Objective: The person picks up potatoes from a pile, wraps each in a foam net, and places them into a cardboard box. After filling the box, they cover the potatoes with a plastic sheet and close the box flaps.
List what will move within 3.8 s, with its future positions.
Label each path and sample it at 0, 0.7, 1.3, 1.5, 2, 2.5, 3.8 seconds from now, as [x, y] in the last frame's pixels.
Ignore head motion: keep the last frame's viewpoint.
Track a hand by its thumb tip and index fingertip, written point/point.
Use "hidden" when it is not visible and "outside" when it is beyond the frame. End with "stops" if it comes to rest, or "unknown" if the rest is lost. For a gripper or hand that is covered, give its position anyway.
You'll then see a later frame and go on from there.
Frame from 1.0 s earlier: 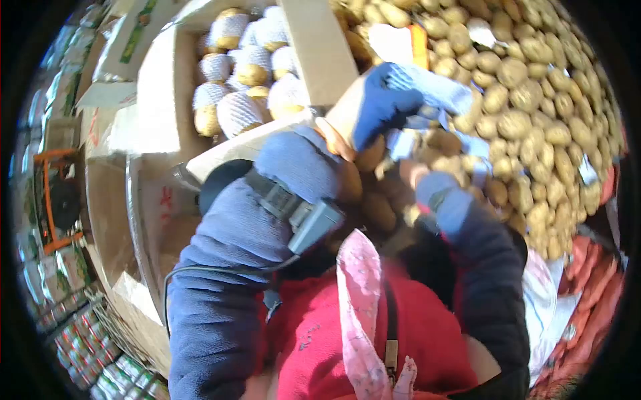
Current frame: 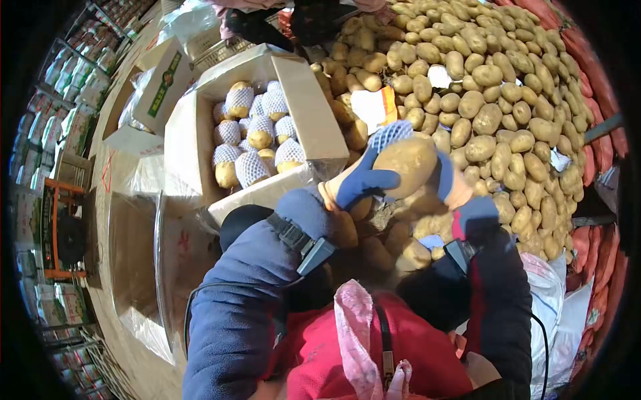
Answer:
white foam net sleeve: [391, 135] [264, 79] [246, 108] [242, 115] stops
large yellow potato: [406, 166] [257, 87] [243, 113] [241, 119] stops
white foam net sleeve: [375, 174] [375, 174] [375, 174] [373, 179] [387, 166] [381, 131] [380, 123]
left hand: [399, 178]/[408, 141] [272, 95]/[253, 75] [283, 94]/[290, 73] [327, 112]/[332, 98] [384, 155]/[385, 133] [379, 138]/[382, 139] [403, 182]/[404, 129]
right hand: [431, 150]/[421, 149] [411, 173]/[405, 159] [406, 196]/[402, 191] [388, 189]/[382, 184] [397, 157]/[394, 151] [403, 201]/[405, 199] [428, 148]/[414, 141]

